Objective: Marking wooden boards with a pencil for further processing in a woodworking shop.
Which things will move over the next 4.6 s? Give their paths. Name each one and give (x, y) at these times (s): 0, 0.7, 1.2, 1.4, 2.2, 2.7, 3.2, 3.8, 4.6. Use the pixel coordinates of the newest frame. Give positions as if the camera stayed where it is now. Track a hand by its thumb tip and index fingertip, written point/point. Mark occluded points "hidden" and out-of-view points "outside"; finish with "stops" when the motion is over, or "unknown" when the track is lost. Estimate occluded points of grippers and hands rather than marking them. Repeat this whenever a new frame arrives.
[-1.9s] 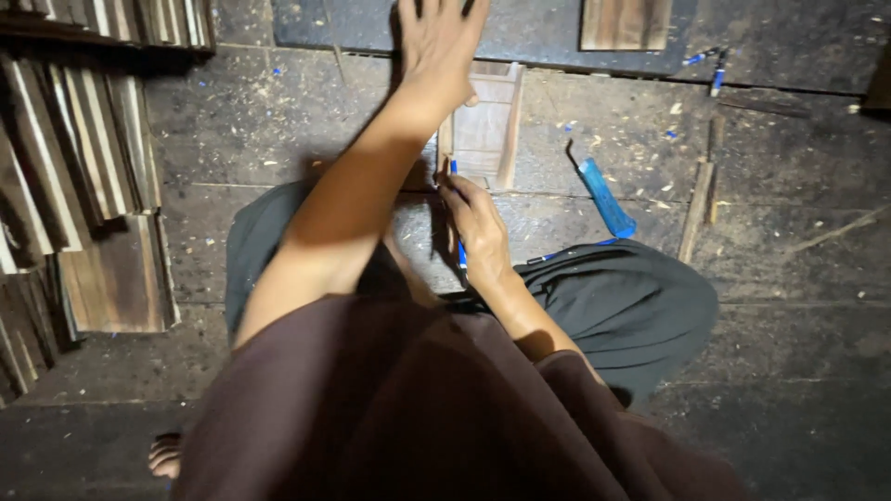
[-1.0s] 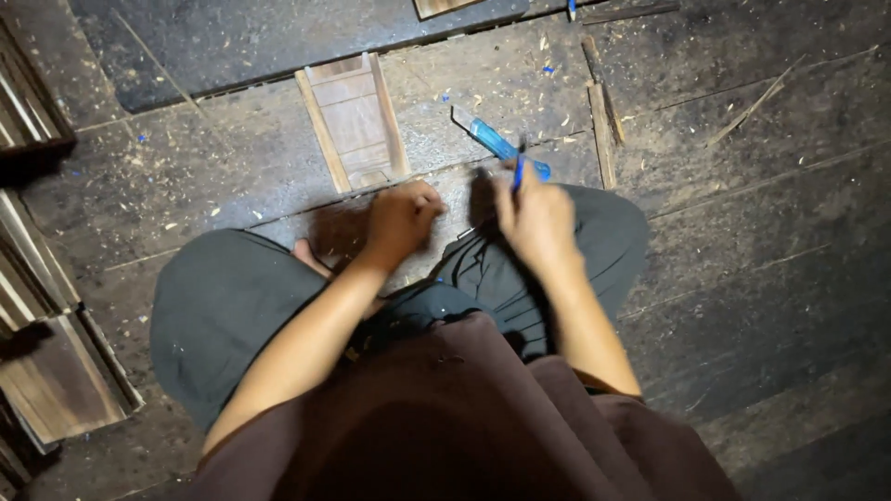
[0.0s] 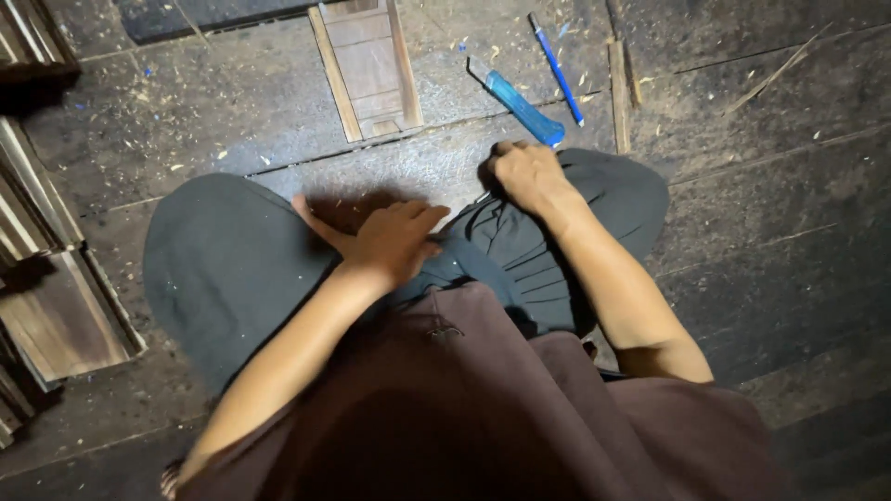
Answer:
blue pencil with black end: (487, 195) (520, 141) (453, 134) (431, 142) (320, 130) (297, 31) (302, 43) (318, 138) (347, 185)
left hand: (436, 248)/(445, 211) (390, 165)/(388, 132) (395, 169)/(397, 144) (390, 162)/(395, 141) unknown
right hand: (502, 172)/(496, 170) (538, 129)/(546, 129) (531, 127)/(522, 123) (505, 143)/(518, 144) (380, 166)/(369, 149) (333, 92)/(337, 81) (353, 113)/(346, 91) (374, 191)/(366, 172) (395, 191)/(399, 190)

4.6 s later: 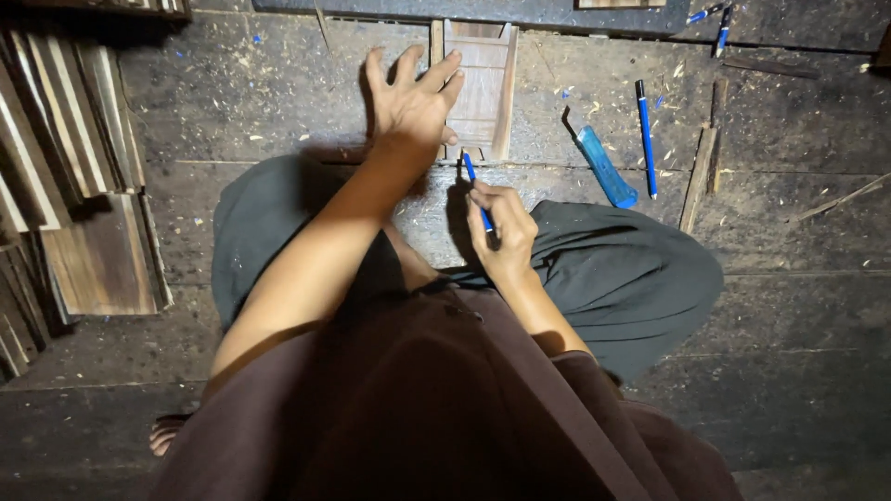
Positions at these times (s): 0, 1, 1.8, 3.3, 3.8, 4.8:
blue pencil with black end: (477, 195) (486, 196) (480, 197) (511, 39) (515, 20) outside
left hand: (453, 142)/(454, 77) (443, 94)/(455, 70) (450, 125)/(458, 75) (459, 120)/(466, 61) (460, 116)/(468, 53) (460, 113)/(461, 57)
right hand: (471, 203)/(475, 203) (479, 200)/(484, 192) (472, 197)/(474, 198) (498, 33)/(508, 32) (500, 17)/(507, 15) outside

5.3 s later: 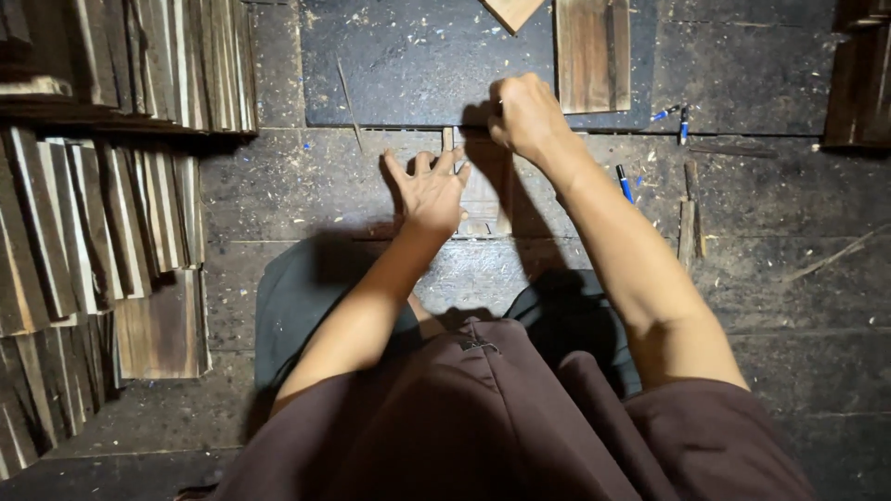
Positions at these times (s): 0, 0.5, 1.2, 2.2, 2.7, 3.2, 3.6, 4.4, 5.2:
blue pencil with black end: (497, 107) (503, 123) (491, 102) (497, 116) (524, 231) (498, 284) (489, 274) (540, 285) (513, 246)
thin notched wooden template: (482, 182) (482, 182) (482, 182) (482, 182) (482, 182) (482, 182) (482, 182) (507, 202) (533, 198)
rectangular brown wooden board: (477, 184) (477, 184) (477, 184) (477, 184) (477, 184) (477, 184) (477, 184) (477, 184) (471, 205)
left hand: (457, 208)/(463, 172) (465, 210)/(468, 169) (463, 207)/(465, 179) (457, 215)/(464, 176) (453, 213)/(465, 178) (455, 216)/(468, 178) (455, 219)/(468, 182) (436, 222)/(432, 198) (438, 211)/(429, 199)
right hand: (504, 124)/(506, 108) (492, 120)/(499, 120) (499, 128)/(504, 111) (489, 111)/(497, 114) (514, 220)/(520, 231) (476, 269)/(483, 277) (483, 270)/(482, 270) (487, 243)/(524, 214) (494, 244)/(504, 231)

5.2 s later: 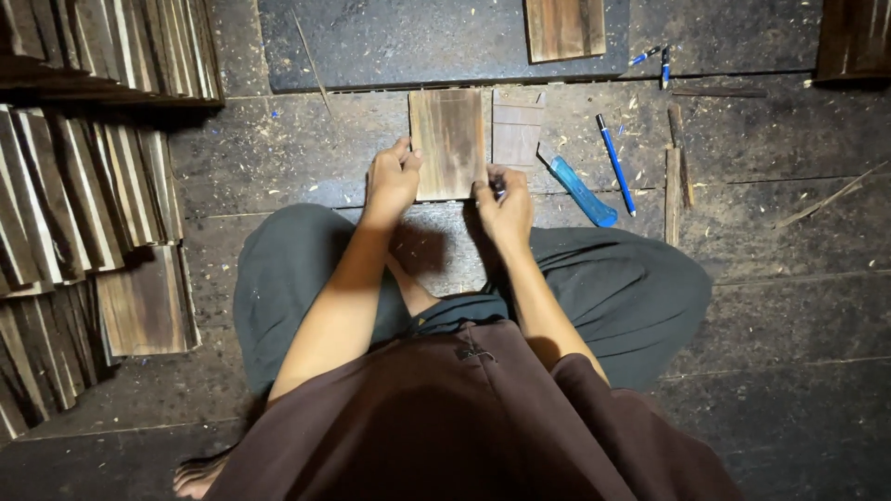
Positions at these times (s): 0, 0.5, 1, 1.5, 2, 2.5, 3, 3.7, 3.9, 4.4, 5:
blue pencil with black end: (498, 186) (511, 182) (544, 229) (525, 236) (505, 243) (499, 234) (499, 237) (535, 166) (514, 146) (518, 127) (520, 177)
thin notched wooden template: (517, 132) (517, 132) (519, 139) (495, 146) (459, 153) stops
left hand: (416, 155)/(407, 143) (414, 152)/(409, 137) (453, 176)/(420, 127) (444, 204)/(428, 131) (439, 184)/(430, 131) (442, 176)/(431, 125) (442, 177)/(432, 124) (457, 202)/(455, 147) stops
right hand: (478, 186)/(488, 171) (497, 174)/(492, 171) (489, 195)/(527, 163) (480, 194)/(518, 155) (464, 217)/(483, 188) (469, 201)/(482, 182) (468, 201)/(481, 181) (555, 153)/(526, 153) (505, 139)/(508, 133) (504, 120)/(508, 130) (504, 165)/(508, 173)

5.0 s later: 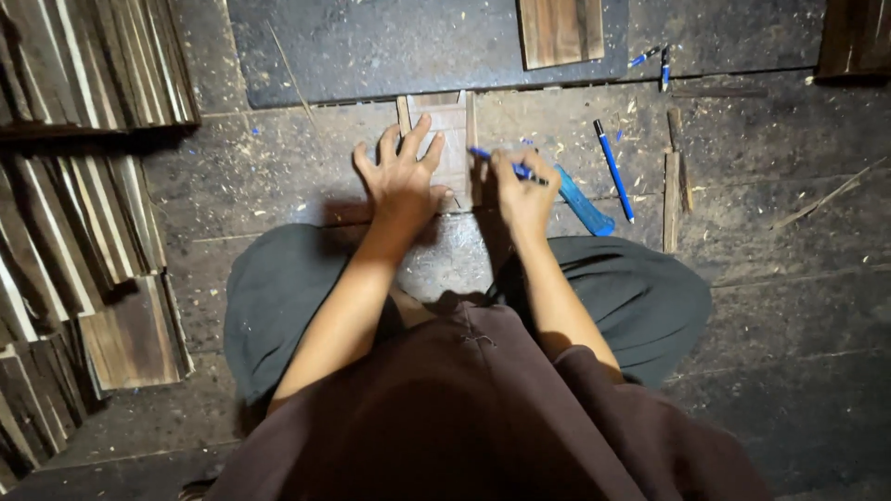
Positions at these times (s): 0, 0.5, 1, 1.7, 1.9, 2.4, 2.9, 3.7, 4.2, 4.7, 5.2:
blue pencil with black end: (508, 166) (509, 182) (500, 244) (417, 147) (419, 152) (423, 165) (509, 224) (515, 238) (534, 233) (539, 224) (541, 240)
thin notched wooden template: (440, 149) (440, 149) (440, 149) (440, 149) (440, 149) (440, 149) (453, 148) (492, 177) (514, 191) stops
rectangular brown wooden board: (437, 150) (437, 150) (437, 150) (437, 150) (437, 150) (437, 150) (437, 150) (401, 176) (124, 421) (155, 382) (126, 393)
left hand: (446, 192)/(440, 139) (448, 191)/(442, 139) (447, 188)/(441, 136) (437, 125)/(441, 26) (422, 101)/(444, 10) (440, 119)/(436, 5) (413, 140)/(380, 100) (455, 189)/(396, 128) (239, 392)/(124, 360) (221, 372)/(172, 350) (199, 353)/(163, 338)
right hand: (492, 154)/(496, 162) (494, 166)/(495, 182) (481, 236)/(485, 239) (413, 179)/(406, 156) (405, 149)/(405, 130) (415, 192)/(411, 174) (433, 195)/(469, 151) (476, 211)/(507, 189) (496, 203)/(523, 185) (502, 200)/(532, 179) (501, 207)/(534, 187)

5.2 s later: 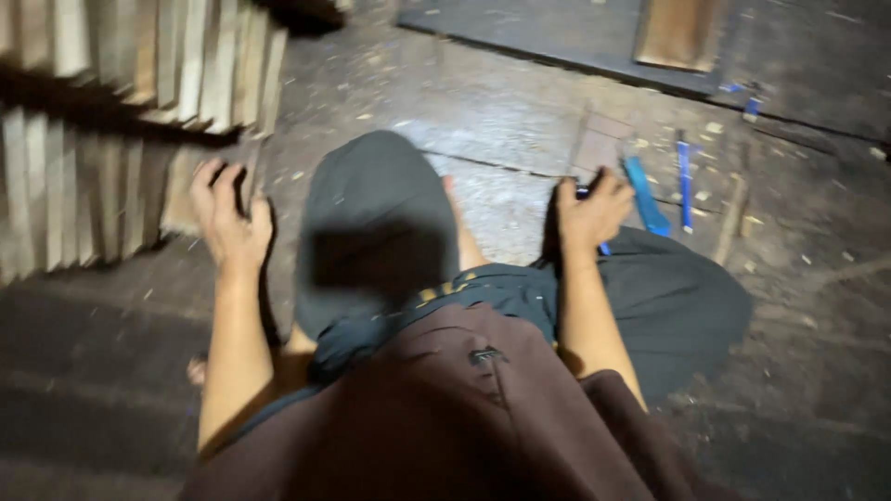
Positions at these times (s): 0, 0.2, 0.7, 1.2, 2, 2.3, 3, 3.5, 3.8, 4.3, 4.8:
blue pencil with black end: (593, 220) (600, 216) (680, 77) (615, 163) (591, 223) (596, 212) (576, 210) (577, 216) (600, 225) (624, 215) (649, 205)
wooden board with dark streak: (681, 31) (681, 31) (683, 18) (599, 96) (529, 171) (526, 163) (567, 131) (523, 150) (526, 145) (552, 163) (568, 208)
left hand: (261, 197)/(242, 164) (372, 156)/(364, 130) (530, 169)/(541, 143) (535, 139)/(526, 115) (538, 141)/(508, 95) (482, 84)/(479, 79) (533, 141)/(539, 129) (492, 141)/(495, 119) (498, 150)/(499, 111) (518, 151)/(539, 105) (517, 167)/(516, 154)
right hand: (566, 180)/(605, 169) (572, 172)/(614, 165) (631, 60)/(717, 47) (572, 152)/(637, 125) (562, 209)/(563, 195) (571, 201)/(568, 193) (570, 195)/(584, 167) (559, 192)/(575, 181) (576, 191)/(606, 170) (608, 155)/(609, 145) (637, 182)/(620, 194)

